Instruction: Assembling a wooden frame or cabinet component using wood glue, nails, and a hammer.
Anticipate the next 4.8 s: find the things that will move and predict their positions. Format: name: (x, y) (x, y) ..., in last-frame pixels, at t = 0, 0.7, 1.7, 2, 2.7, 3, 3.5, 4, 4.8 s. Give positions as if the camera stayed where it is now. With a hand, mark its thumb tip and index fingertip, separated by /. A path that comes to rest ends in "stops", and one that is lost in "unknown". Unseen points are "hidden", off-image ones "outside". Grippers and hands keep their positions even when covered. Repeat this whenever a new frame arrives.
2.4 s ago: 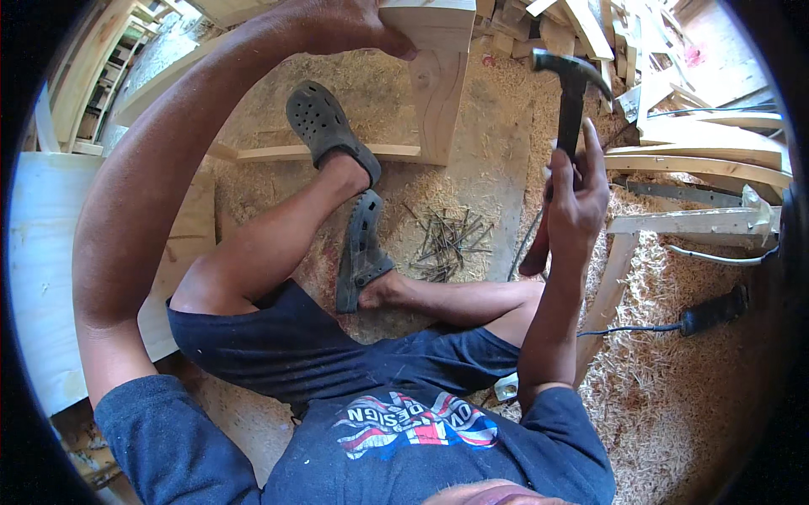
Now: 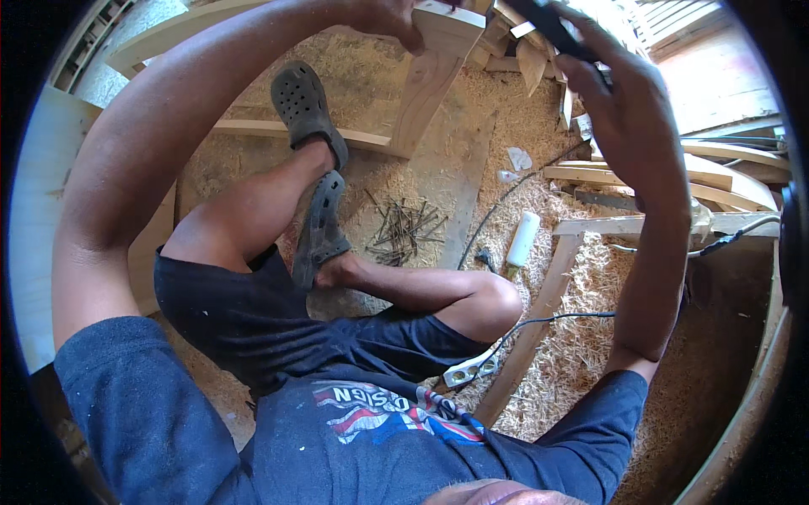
claw hammer with red and black handle: (575, 48) (640, 147) (707, 153) (566, 53) (660, 162) (603, 187) (518, 153) (463, 246) (448, 254)
curved wooden frame: (430, 69) (427, 67) (428, 70) (433, 75) (434, 76) (430, 75) (422, 71) (420, 71) (398, 144)
left hand: (414, 51)/(406, 27) (407, 51)/(402, 27) (411, 46)/(403, 20) (416, 51)/(412, 27) (427, 57)/(423, 32) (388, 55)/(395, 27) (403, 37)/(408, 1) (389, 43)/(393, 26) (393, 152)/(389, 126)
right hand: (578, 56)/(571, 3) (642, 134)/(631, 125) (711, 70)/(709, 62) (689, 33)/(664, 17) (644, 139)/(660, 108) (548, 166)/(548, 153) (464, 145)/(481, 115) (458, 234)/(460, 234) (413, 219)/(415, 215)

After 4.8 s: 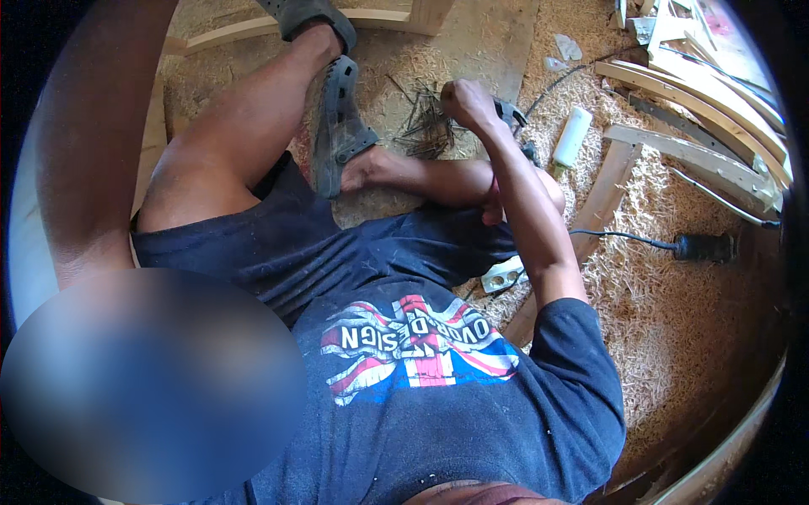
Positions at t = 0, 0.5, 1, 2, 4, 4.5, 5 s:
curved wooden frame: (427, 15) (435, 5) outside outside outside outside outside
left hand: (422, 24)/outside (413, 42)/(411, 15) outside outside unknown
right hand: (443, 104)/(444, 100) (457, 86)/(458, 91) unknown

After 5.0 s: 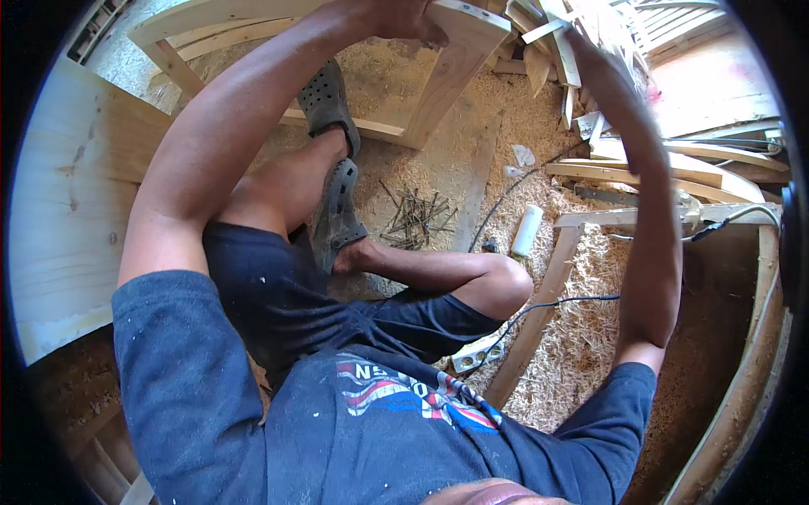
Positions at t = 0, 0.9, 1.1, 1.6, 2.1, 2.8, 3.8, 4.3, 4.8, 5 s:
claw hammer with red and black handle: (571, 44) (505, 239) (502, 232) (524, 231) (524, 231) (481, 233) (599, 47) (758, 122) (579, 78) (748, 136)
curved wooden frame: (449, 73) (454, 91) (436, 107) (438, 117) (319, 6) stops
steel nail: hidden hidden hidden hidden (467, 166) (442, 1) (464, 10) (479, 15) stops
left hand: (438, 44)/(418, 10) (474, 42)/(475, 4) (467, 40)/(481, 1) (468, 43)/(482, 6) (480, 113)/(476, 100) outside (443, 6)/outside (462, 13)/(453, 8) (462, 16)/(453, 8) (458, 9)/(451, 3)
right hand: (600, 31)/(617, 0) (473, 234)/(472, 239) (467, 227)/(470, 234) (442, 207)/(450, 211) (483, 161)/(480, 160) (470, 237)/(489, 229) (603, 62)/(599, 55) unknown

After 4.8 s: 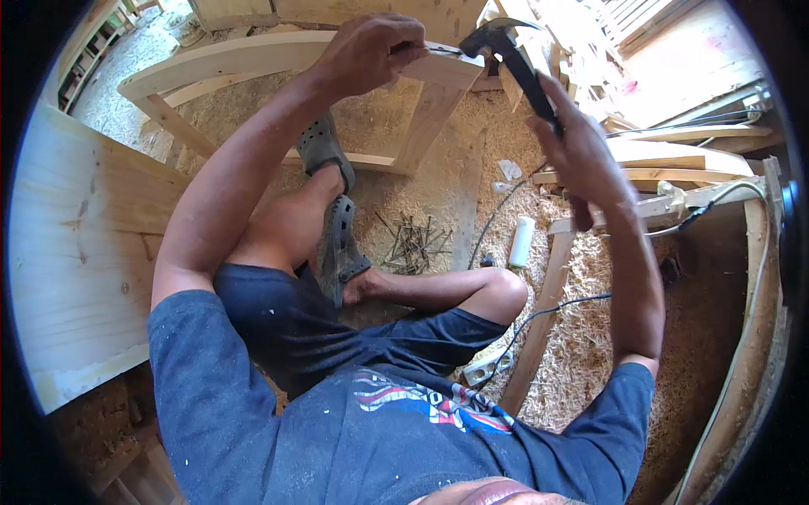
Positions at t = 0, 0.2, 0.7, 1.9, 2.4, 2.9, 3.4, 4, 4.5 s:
claw hammer with red and black handle: (541, 104) (705, 132) (626, 288) (327, 96) (135, 73) (113, 68) (82, 85) (104, 82) (71, 81)
steel nail: (442, 50) (446, 49) outside (169, 95) (172, 94) (168, 98) (155, 97) (170, 91) (170, 91)
left hand: (427, 55)/(419, 48) (423, 48)/(416, 43) (295, 5)/outside (159, 105)/(161, 97) (160, 106)/(158, 104) (158, 106)/(157, 106) (153, 102)/(151, 104) (158, 99)/(158, 98) (160, 98)/(160, 96)
right hand: (604, 116)/(602, 92) (687, 134)/(686, 98) (612, 286)/(630, 259) (400, 104)/(411, 70) (267, 26)/outside outside (208, 8)/outside (237, 11)/outside outside

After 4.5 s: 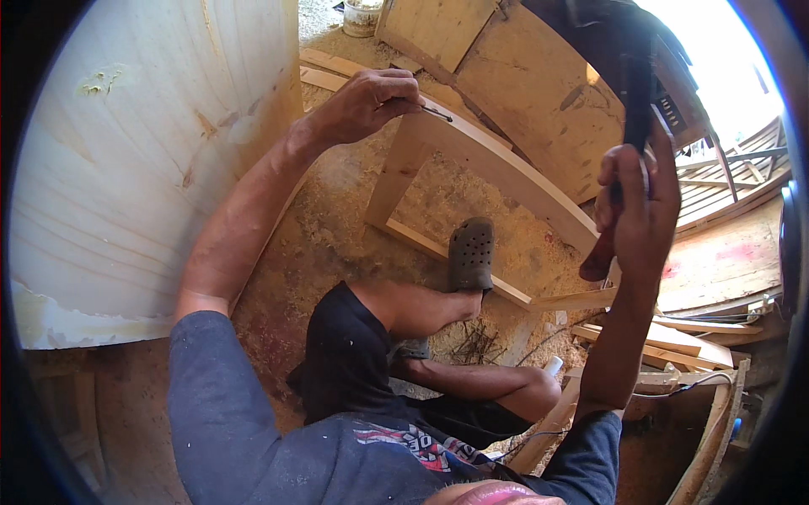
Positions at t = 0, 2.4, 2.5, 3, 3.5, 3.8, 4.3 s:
claw hammer with red and black handle: (632, 139) (508, 155) (548, 150) (567, 142) (714, 312) (624, 358) (627, 375)
curved wooden frame: (516, 174) (516, 174) (516, 174) (543, 153) (635, 274) (585, 297) (571, 215)
steel nail: (435, 112) (408, 79) (411, 79) hidden hidden hidden hidden
left hand: (421, 107)/(417, 103) (411, 100)/(400, 96) (406, 99)/(397, 97) (344, 220)/(350, 214) (541, 31)/(512, 29) (651, 157)/(632, 133) (571, 194)/(556, 175)
right hand: (622, 148)/(631, 114) (512, 163)/(516, 150) (531, 166)/(537, 149) (553, 153)/(560, 143) (722, 290)/(720, 273) (629, 338)/(633, 335) (626, 360)/(626, 353)

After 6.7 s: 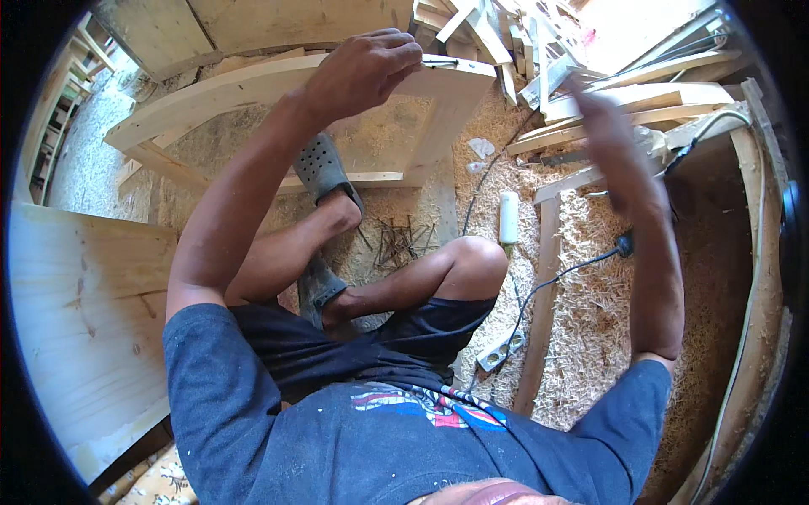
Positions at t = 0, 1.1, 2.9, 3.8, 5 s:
claw hammer with red and black handle: (594, 126) hidden (633, 164) (424, 70) (212, 106)
curved wooden frame: (284, 82) (284, 82) (278, 70) (241, 91) (241, 91)
steel nail: (437, 63) (471, 58) hidden (157, 129) (157, 137)
left hand: (418, 71)/(416, 64) (444, 63)/(437, 56) (382, 54)/(366, 39) (147, 146)/(146, 146) (148, 146)/(146, 146)

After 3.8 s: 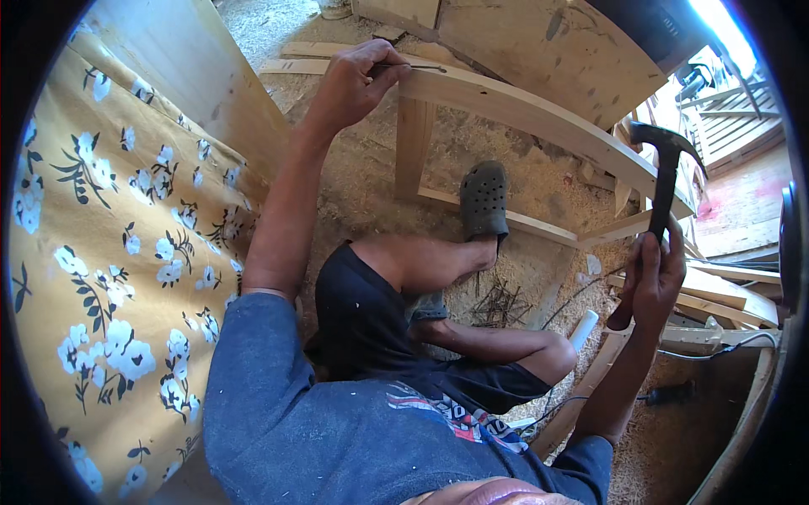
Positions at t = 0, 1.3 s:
claw hammer with red and black handle: (657, 221) (518, 110)
right hand: (652, 236)/(661, 209) (510, 93)/(520, 83)

